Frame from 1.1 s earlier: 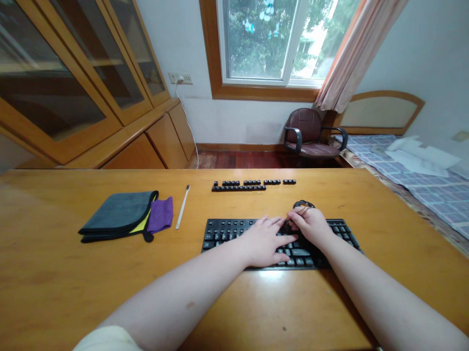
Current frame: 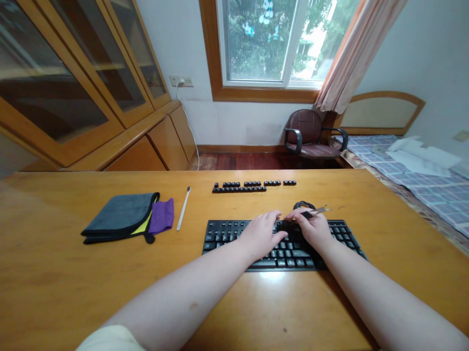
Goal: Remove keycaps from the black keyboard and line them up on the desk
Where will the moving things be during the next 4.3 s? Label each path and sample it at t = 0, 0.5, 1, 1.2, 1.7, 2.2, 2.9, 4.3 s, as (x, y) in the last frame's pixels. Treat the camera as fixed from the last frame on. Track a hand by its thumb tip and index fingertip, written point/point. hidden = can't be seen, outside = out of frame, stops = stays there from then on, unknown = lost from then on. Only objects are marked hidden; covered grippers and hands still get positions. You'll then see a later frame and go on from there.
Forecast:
metal keycap puller: (308, 214) (308, 223) (302, 223) (302, 222) (302, 219) (307, 225) (315, 223) (276, 177)
small black keycap: hidden hidden hidden hidden hidden hidden (298, 213) (271, 181)
left hand: (287, 236)/(284, 218) (284, 230)/(284, 225) (282, 227)/(283, 224) (282, 226)/(282, 222) (284, 230)/(284, 227) (282, 221)/(283, 219) (277, 215)/(274, 211) (275, 219)/(279, 219)
right hand: (294, 213)/(287, 219) (291, 226)/(284, 226) (289, 227)/(280, 225) (288, 224)/(280, 222) (290, 221)/(282, 224) (290, 225)/(283, 221) (300, 221)/(299, 222) (271, 184)/(271, 181)

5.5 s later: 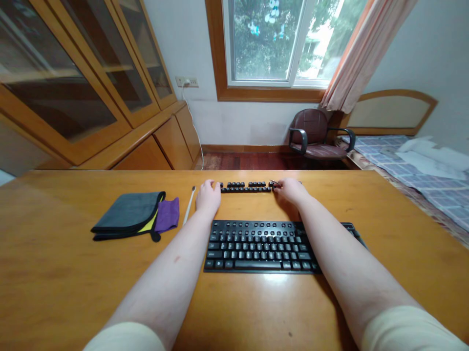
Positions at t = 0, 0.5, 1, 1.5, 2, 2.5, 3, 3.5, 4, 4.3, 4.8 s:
metal keycap puller: (276, 183) (276, 184) (276, 184) (277, 184) (276, 183) (275, 183) (276, 183) (276, 181) (307, 161) (311, 209) (305, 214)
black keyboard: (285, 246) (285, 246) (285, 246) (285, 246) (285, 246) (285, 246) (285, 246) (285, 246) (285, 246) (285, 246) (273, 245)
left hand: (217, 183)/(214, 182) (218, 183)/(216, 182) (219, 183)/(218, 183) (219, 183)/(218, 183) (219, 183)/(218, 183) (219, 183)/(218, 183) (219, 182)/(218, 183) (219, 183)/(218, 183) (269, 211)/(268, 207) (308, 274)/(304, 239) (289, 279)/(296, 241)
right hand: (276, 189)/(277, 189) (274, 190)/(276, 191) (274, 190)/(274, 190) (275, 190)/(276, 190) (275, 191)/(275, 189) (275, 190)/(275, 189) (276, 190)/(274, 188) (274, 188)/(274, 188) (300, 161)/(292, 173) (304, 204)/(300, 213) (293, 219)/(293, 224)

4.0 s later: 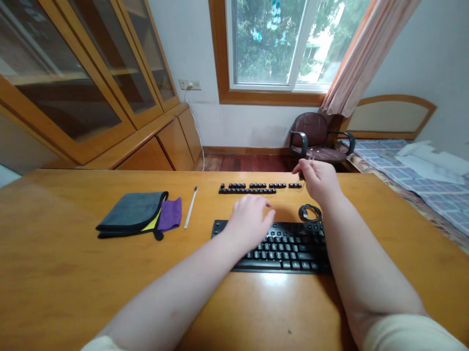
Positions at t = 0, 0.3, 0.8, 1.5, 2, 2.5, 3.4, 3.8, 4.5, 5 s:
metal keycap puller: (307, 163) (311, 211) (305, 215) (296, 221) (296, 226) (302, 220) (290, 216) (291, 218) (292, 217) (296, 218)
black keyboard: (288, 246) (288, 246) (274, 245) stops
wide black keycap: hidden (299, 234) hidden hidden hidden (289, 219) (284, 215) stops
left hand: (270, 211)/(269, 208) (308, 273)/(304, 239) (289, 278)/(296, 241) (306, 276)/(304, 234) (306, 276)/(301, 237) (305, 275)/(304, 237) (277, 221)/(279, 222) (272, 212)/(274, 207) (276, 219)/(276, 207) (278, 220)/(280, 210)
right hand: (300, 163)/(293, 175) (304, 205)/(300, 214) (293, 219)/(293, 225) (283, 229)/(284, 234) (285, 231)/(288, 234) (290, 220)/(289, 227) (287, 216)/(285, 215) stops

